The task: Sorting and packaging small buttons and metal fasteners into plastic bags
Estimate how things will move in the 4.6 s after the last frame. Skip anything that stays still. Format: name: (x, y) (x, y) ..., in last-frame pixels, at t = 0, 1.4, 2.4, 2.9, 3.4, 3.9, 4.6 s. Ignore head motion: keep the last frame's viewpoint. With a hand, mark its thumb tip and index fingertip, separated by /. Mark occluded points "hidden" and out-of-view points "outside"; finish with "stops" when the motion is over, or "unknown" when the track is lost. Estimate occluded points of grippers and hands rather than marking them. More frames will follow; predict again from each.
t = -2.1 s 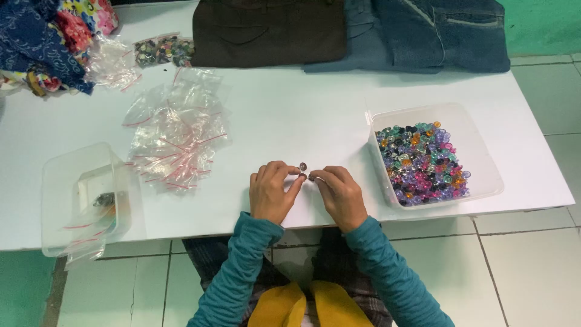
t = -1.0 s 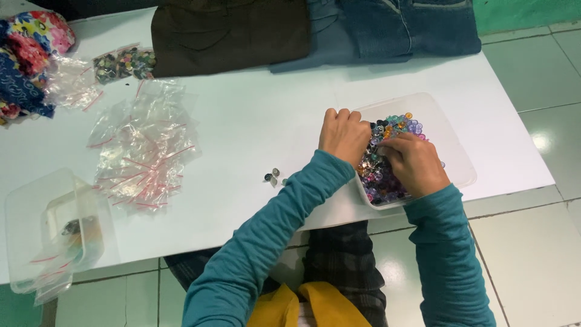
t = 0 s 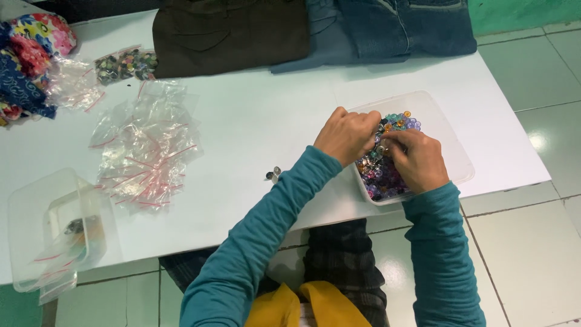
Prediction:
left hand: (369, 132)/(372, 128) (370, 149)/(377, 148) (293, 205)/(289, 200) (287, 198)/(288, 193) (335, 181)/(336, 174) (367, 161)/(365, 166) (368, 162)/(368, 168)
right hand: (388, 142)/(384, 136) (402, 132)/(397, 126) (330, 188)/(321, 181) (304, 183)/(298, 177) (384, 186)/(377, 173) (387, 161)/(380, 155) (388, 160)/(380, 151)

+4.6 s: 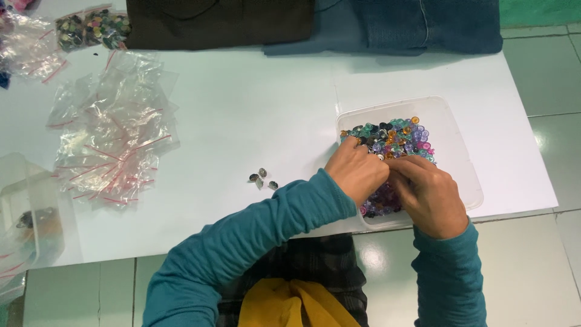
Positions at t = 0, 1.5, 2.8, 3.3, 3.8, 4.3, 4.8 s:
left hand: (369, 173)/(368, 180) (270, 186)/(269, 163) (341, 174)/(349, 164) (363, 150)/(366, 151) (361, 166)/(361, 162) (365, 159)/(366, 159) (363, 162)/(358, 156)
right hand: (393, 175)/(384, 164) (275, 181)/(271, 168) (370, 192)/(361, 183) (399, 162)/(396, 154) (389, 173)/(385, 166) (393, 162)/(392, 158) (397, 154)/(397, 148)

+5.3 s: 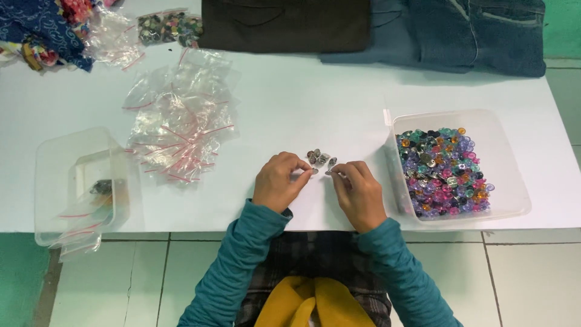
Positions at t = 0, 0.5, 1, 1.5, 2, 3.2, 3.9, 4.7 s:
left hand: (311, 172)/(306, 170) (322, 165)/(323, 158) (412, 167)/(410, 168) (405, 163)/(404, 166) (410, 161)/(413, 158) (301, 173)/(299, 168) (204, 193)/(204, 189) (252, 171)/(250, 163)
right hand: (337, 173)/(334, 172) (344, 188)/(340, 180) (448, 182)/(450, 175) (444, 182)/(443, 178) (448, 185)/(446, 178) (323, 173)/(321, 167) (220, 162)/(218, 147) (263, 160)/(249, 166)

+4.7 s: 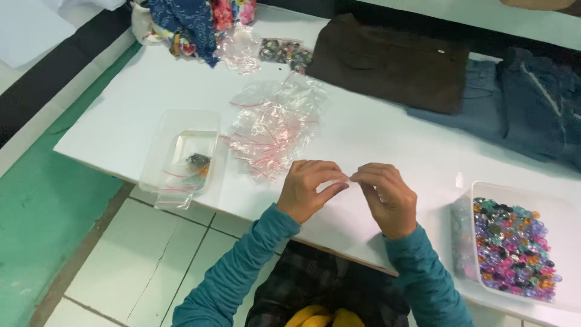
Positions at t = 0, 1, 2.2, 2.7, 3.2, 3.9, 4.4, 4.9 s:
small clear zip bag with red seal: (350, 181) (384, 168) (380, 168) (379, 174) (382, 177) (365, 125) (376, 158) (379, 171)
left hand: (345, 185)/(346, 177) (391, 187)/(400, 152) (383, 187)/(389, 153) (384, 193)/(392, 161) (388, 198)/(396, 165) (376, 140)/(371, 108) (383, 177)/(386, 146) (384, 189)/(390, 159)
right hand: (360, 178)/(351, 179) (390, 179)/(390, 180) (396, 180)/(394, 177) (399, 174)/(402, 169) (401, 173)/(403, 166) (392, 197)/(382, 191) (395, 183)/(390, 176) (399, 176)/(397, 168)

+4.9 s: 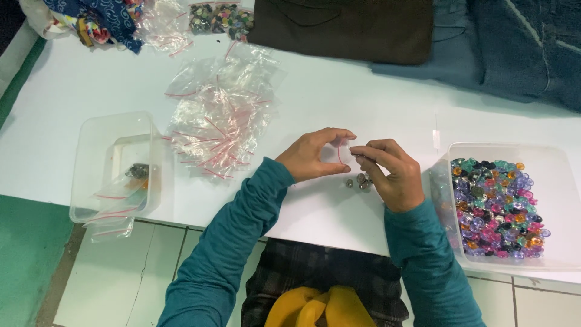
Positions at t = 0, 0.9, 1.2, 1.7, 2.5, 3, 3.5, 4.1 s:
small clear zip bag with red seal: (339, 152) (322, 122) (313, 111) (324, 122) (343, 152) (342, 153) (317, 109) (329, 124)
left hand: (346, 172)/(350, 136) (339, 140)/(333, 99) (332, 129)/(321, 89) (339, 142)/(333, 103) (353, 169)/(357, 135) (354, 170)/(357, 135) (331, 128)/(323, 88) (342, 142)/(338, 105)
right hand: (361, 155)/(357, 148) (354, 177)/(352, 166) (357, 182)/(353, 173) (349, 179)/(346, 174) (362, 156)/(359, 148) (367, 157)/(362, 149) (370, 167)/(367, 158) (371, 164)/(365, 157)

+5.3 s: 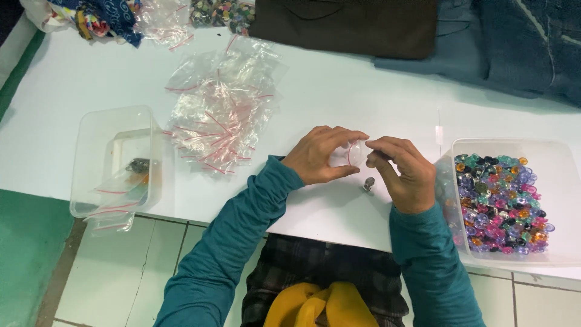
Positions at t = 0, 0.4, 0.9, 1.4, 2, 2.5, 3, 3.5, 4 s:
small clear zip bag with red seal: (350, 154) (348, 152) (322, 109) (341, 136) (349, 151) (350, 154) (342, 142) (371, 137) (374, 135)
bunch of silver metal buttons: hidden hidden hidden (328, 144) (334, 151) (336, 155) (345, 163) (367, 154) (358, 150)
left hand: (359, 173)/(365, 136) (359, 169)/(365, 133) (335, 122)/(327, 84) (358, 153)/(356, 116) (361, 170)/(364, 131) (363, 176)/(367, 134) (360, 151)/(346, 127) (364, 163)/(362, 116) (362, 164)/(365, 131)
right hand: (372, 154)/(371, 143) (382, 148)/(381, 141) (368, 189)/(363, 181) (371, 162)/(368, 154) (368, 161)/(366, 152) (368, 161)/(367, 151) (352, 167)/(372, 140) (374, 147)/(372, 146) (365, 156)/(371, 147)

